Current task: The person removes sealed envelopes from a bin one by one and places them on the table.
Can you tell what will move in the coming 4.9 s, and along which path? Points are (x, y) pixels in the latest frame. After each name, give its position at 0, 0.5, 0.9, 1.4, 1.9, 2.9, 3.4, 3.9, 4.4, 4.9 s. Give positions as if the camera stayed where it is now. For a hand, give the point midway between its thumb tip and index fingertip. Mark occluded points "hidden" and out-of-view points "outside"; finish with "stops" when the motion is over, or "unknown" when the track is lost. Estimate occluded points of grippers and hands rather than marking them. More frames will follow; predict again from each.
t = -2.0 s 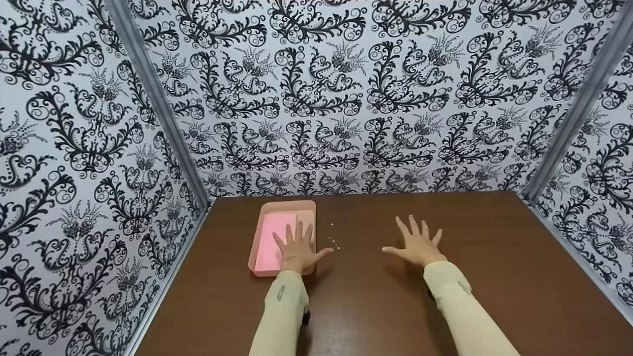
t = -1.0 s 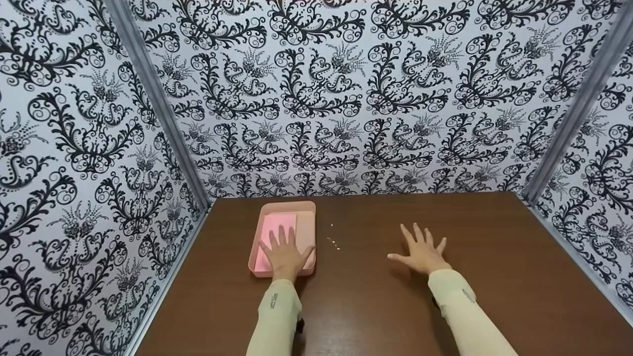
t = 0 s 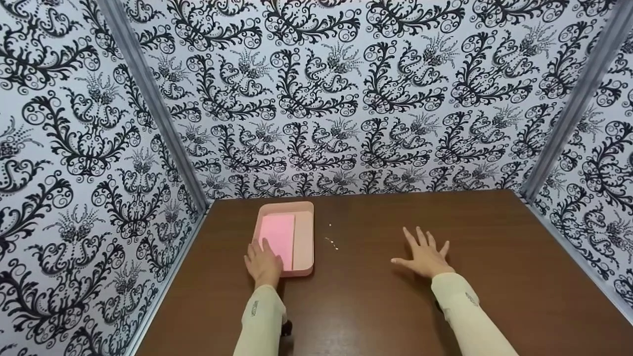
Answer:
peach plastic tray: (282, 238) (282, 238) (283, 239) (283, 240) (284, 245) (283, 255) stops
left hand: (272, 250) (254, 255) (251, 259) (250, 260) (249, 265) (248, 272) (250, 265) (249, 266) (250, 261) (252, 262)

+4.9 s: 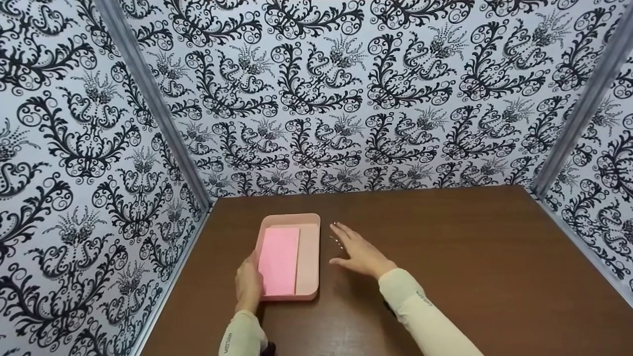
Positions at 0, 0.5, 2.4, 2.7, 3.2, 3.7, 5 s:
pink envelope: (279, 260) (279, 260) (278, 260) (277, 258) (277, 256) (275, 254) (276, 246)
right hand: (332, 246) (317, 253) (296, 271) (298, 270) (296, 268) (296, 263) (292, 265)

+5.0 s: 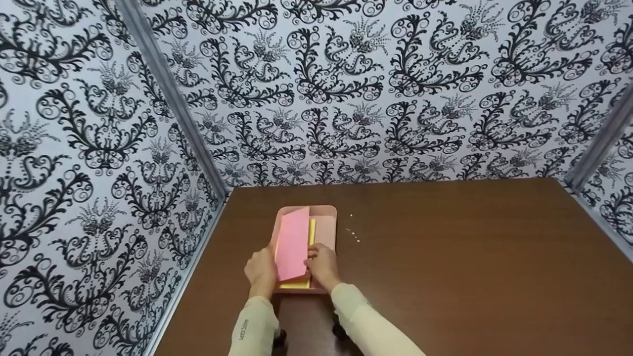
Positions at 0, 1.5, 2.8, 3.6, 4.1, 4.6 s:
pink envelope: (293, 243) (354, 205) (389, 213) (387, 220) stops
right hand: (308, 259) (364, 230) (389, 236) (388, 240) (384, 243) (380, 242)

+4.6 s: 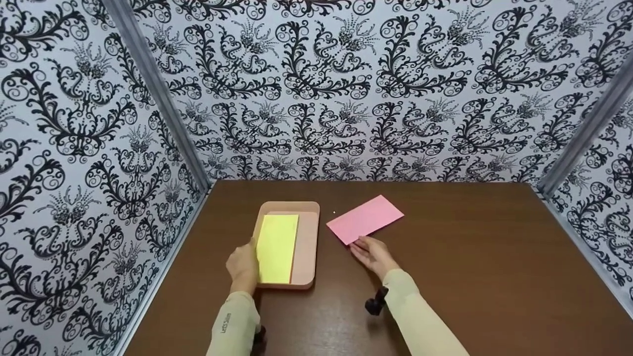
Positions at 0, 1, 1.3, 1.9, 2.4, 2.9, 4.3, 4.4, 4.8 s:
pink envelope: (366, 220) (361, 213) (362, 209) (362, 205) stops
right hand: (360, 240) (350, 229) (349, 226) (346, 220) (348, 218) (365, 223) (368, 225) (370, 225) unknown

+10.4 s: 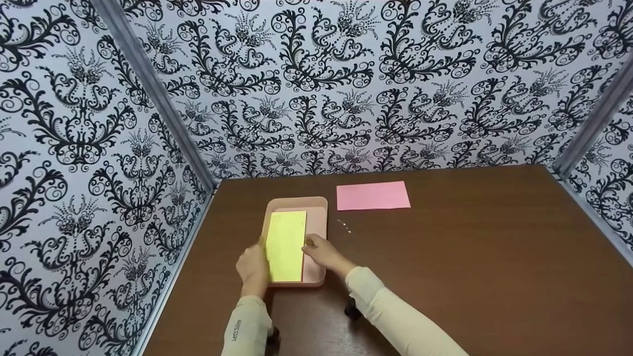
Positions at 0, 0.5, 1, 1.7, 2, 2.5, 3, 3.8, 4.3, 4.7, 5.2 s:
yellow envelope: (286, 245) (286, 245) (286, 245) (286, 246) (286, 245) (284, 242) (283, 242) (283, 241) (283, 239) (290, 240) (296, 238)
right hand: (305, 246) (306, 248) (304, 248) (305, 247) (304, 248) (306, 247) (298, 255) (296, 259) (300, 255) (309, 253) (316, 249)

